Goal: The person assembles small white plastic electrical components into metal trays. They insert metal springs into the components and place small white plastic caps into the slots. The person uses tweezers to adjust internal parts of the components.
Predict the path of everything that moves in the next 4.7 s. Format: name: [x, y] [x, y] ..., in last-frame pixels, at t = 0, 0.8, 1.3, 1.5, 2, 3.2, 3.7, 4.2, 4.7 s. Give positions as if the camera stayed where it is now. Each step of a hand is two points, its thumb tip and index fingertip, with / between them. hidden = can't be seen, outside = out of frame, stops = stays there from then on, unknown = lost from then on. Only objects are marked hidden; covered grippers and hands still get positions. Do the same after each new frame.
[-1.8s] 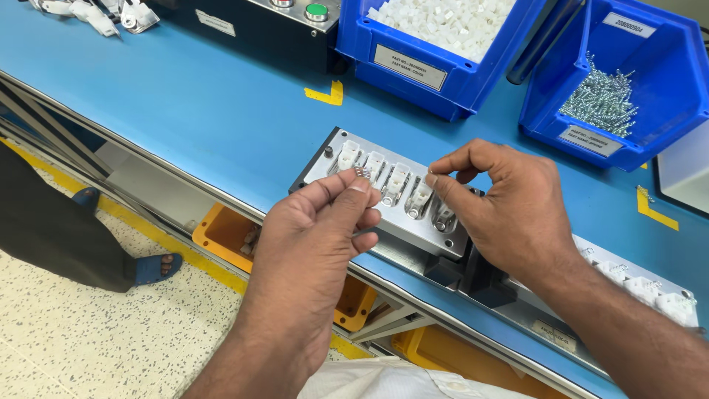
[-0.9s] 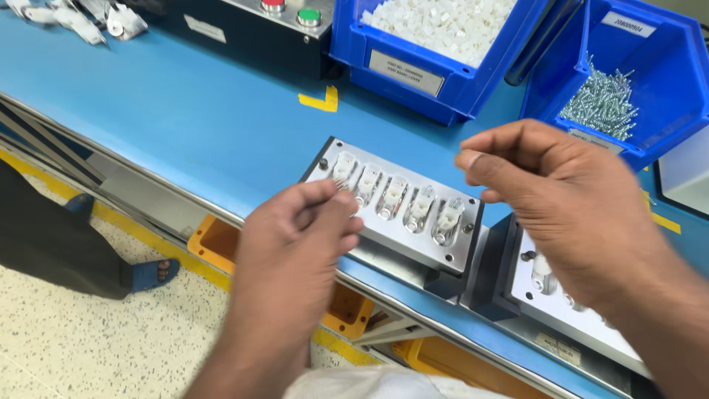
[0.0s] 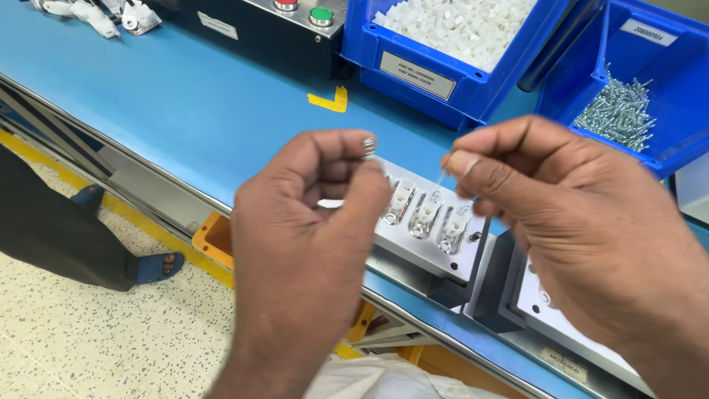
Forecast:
small metal coil spring: [369, 147] [327, 161] [347, 170] [370, 183] [383, 199] [391, 187] [389, 187] [389, 187] hidden
small metal coil spring: [440, 182] [411, 184] [414, 187] [417, 191] [420, 197] hidden [414, 197] [414, 197] hidden
small metal coil spring: [661, 211] [661, 211] [661, 211] [661, 211] [661, 211] [661, 211] [665, 221] [668, 229] [377, 169]
left hand: [378, 167]/[379, 150] [331, 177]/[338, 166] [347, 189]/[354, 182] [366, 195]/[373, 194] [378, 210]/[392, 205] [321, 182]/[329, 188] [313, 181]/[322, 185] [313, 177]/[323, 183] [319, 179]/[325, 182]
right hand: [460, 162]/[451, 159] [425, 190]/[426, 186] [426, 196]/[430, 189] [429, 201]/[436, 194] [435, 218]/[432, 205] [411, 210]/[410, 199] [673, 240]/[688, 225] [655, 218]/[645, 211] [390, 171]/[397, 169]

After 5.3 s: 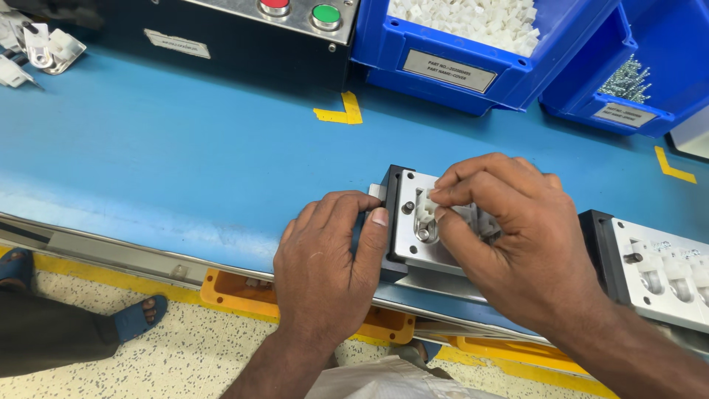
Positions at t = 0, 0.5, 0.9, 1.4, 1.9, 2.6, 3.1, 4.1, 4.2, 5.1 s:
handful of white plastic caps: hidden hidden hidden hidden [385, 11] outside outside outside outside outside
left hand: [378, 209]/[375, 209] [539, 21]/[518, 16] [474, 37]/[465, 27] [447, 10]/outside [440, 21]/[411, 14] outside outside outside outside outside
right hand: [437, 216]/[442, 207] [579, 208]/[571, 184] [704, 326]/[648, 298] outside outside outside outside [325, 316]/[328, 310] [325, 316]/[328, 310] [644, 159]/[629, 147]

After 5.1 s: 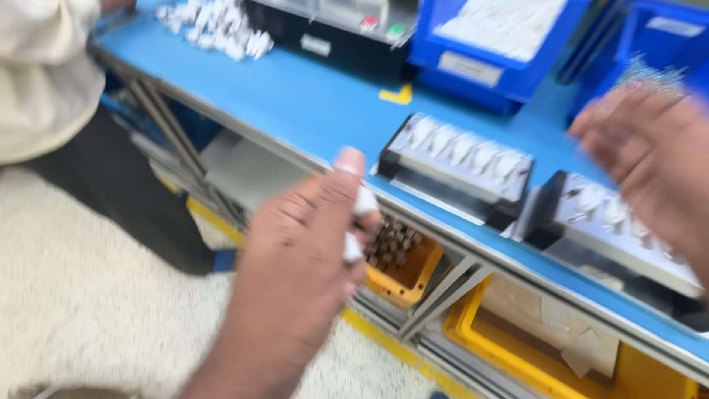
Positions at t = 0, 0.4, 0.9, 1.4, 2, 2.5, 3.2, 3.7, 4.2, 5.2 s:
handful of white plastic caps: [358, 224] [575, 285] hidden hidden outside outside outside outside outside outside
left hand: [354, 158]/[375, 227] [590, 224]/[579, 273] outside/[697, 338] outside outside outside outside outside outside outside
right hand: [586, 136]/[583, 131] [574, 281]/[569, 249] outside outside outside outside outside outside outside outside

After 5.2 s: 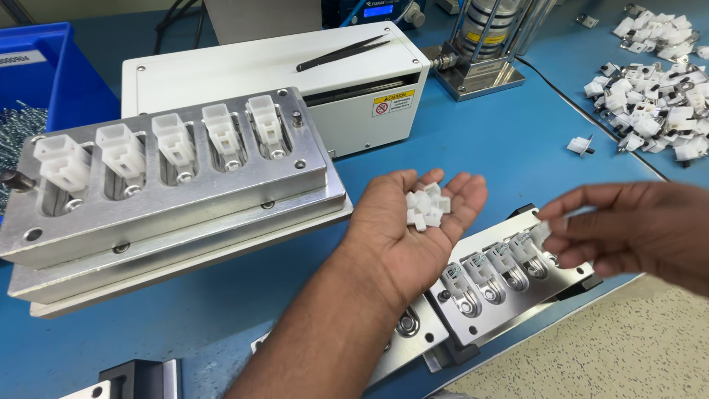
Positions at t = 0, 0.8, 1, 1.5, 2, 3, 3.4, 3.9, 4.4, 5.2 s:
handful of white plastic caps: [427, 206] [447, 222] [441, 225] [435, 233] [438, 234] [440, 222] [437, 218] [423, 221] [435, 219] [436, 211]
small white plastic cap: [542, 232] [524, 244] [525, 246] [523, 245] [523, 245] hidden hidden hidden hidden hidden
small white plastic cap: hidden [457, 184] [451, 183] [458, 185] [470, 191] [518, 248] [508, 254] [510, 249] [511, 253] [502, 255]
left hand: [420, 175]/[443, 173] [452, 179]/[464, 187] [451, 171]/[469, 184] [464, 192]/[466, 181] [463, 187]/[466, 188] [432, 195]/[451, 189] [429, 178]/[446, 182] [409, 182]/[432, 190] [434, 178]/[447, 183] [462, 175]/[461, 212]
right hand: [560, 212]/[550, 214] [533, 236]/[538, 234] [535, 236]/[536, 230] [504, 194]/[502, 174] [488, 199]/[485, 183] [541, 236]/[537, 241] [524, 244]/[527, 240] [525, 239]/[528, 237] [521, 243]/[535, 234] [494, 183]/[481, 181]

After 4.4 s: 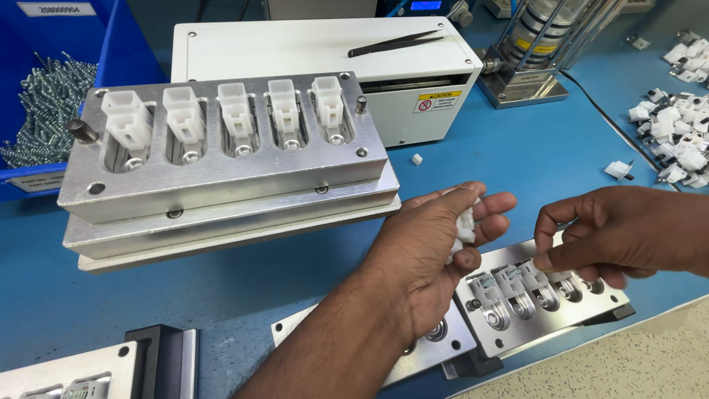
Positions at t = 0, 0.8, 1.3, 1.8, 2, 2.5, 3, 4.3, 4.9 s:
handful of white plastic caps: [464, 228] [468, 221] [470, 216] [477, 213] [468, 241] [388, 281] [409, 289] hidden [371, 296]
small white plastic cap: hidden [514, 190] [530, 210] [551, 225] [514, 269] [509, 273] [511, 276] hidden hidden
small white plastic cap: hidden hidden hidden hidden hidden hidden [438, 245] [477, 234] [501, 274]
left hand: [470, 187]/[481, 193] [504, 188]/[497, 226] [525, 206]/[523, 225] [518, 204]/[523, 244] [515, 227]/[504, 283] [403, 244]/[420, 273] [433, 240]/[444, 256] [464, 234]/[467, 266] [376, 255]/[406, 256]
right hand: [542, 263]/[557, 256] [528, 200]/[513, 195] [556, 204]/[533, 206] [567, 229]/[558, 226] [538, 261]/[535, 263] [529, 265]/[527, 269] [517, 269]/[535, 264] [499, 243]/[486, 231] [525, 268]/[515, 275]

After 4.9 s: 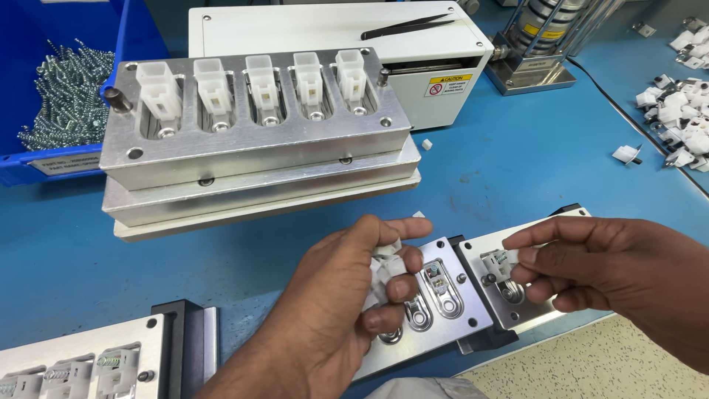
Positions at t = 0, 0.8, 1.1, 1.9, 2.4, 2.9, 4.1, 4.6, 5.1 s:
handful of white plastic caps: [385, 275] [350, 277] [346, 274] [346, 277] [352, 312] [411, 374] outside [348, 359] [374, 362]
small white plastic cap: hidden hidden hidden [368, 243] [392, 268] [455, 322] [453, 239] [430, 271] hidden
small white plastic cap: hidden hidden hidden hidden hidden hidden outside [362, 286] [388, 275]
left hand: [390, 234]/[419, 237] [361, 224]/[380, 233] [358, 231]/[375, 233] [364, 235]/[376, 254] [380, 268]/[398, 271] [439, 333]/[447, 336] outside/[349, 351] [339, 291]/[360, 268] [372, 283]/[391, 286]
right hand: [534, 250]/[524, 257] [523, 248]/[521, 253] [514, 250]/[520, 251] [526, 248]/[553, 237] [432, 281]/[423, 256] [478, 332]/[475, 313] [481, 244]/[455, 233] [385, 302]/[373, 276] [407, 267]/[397, 248]

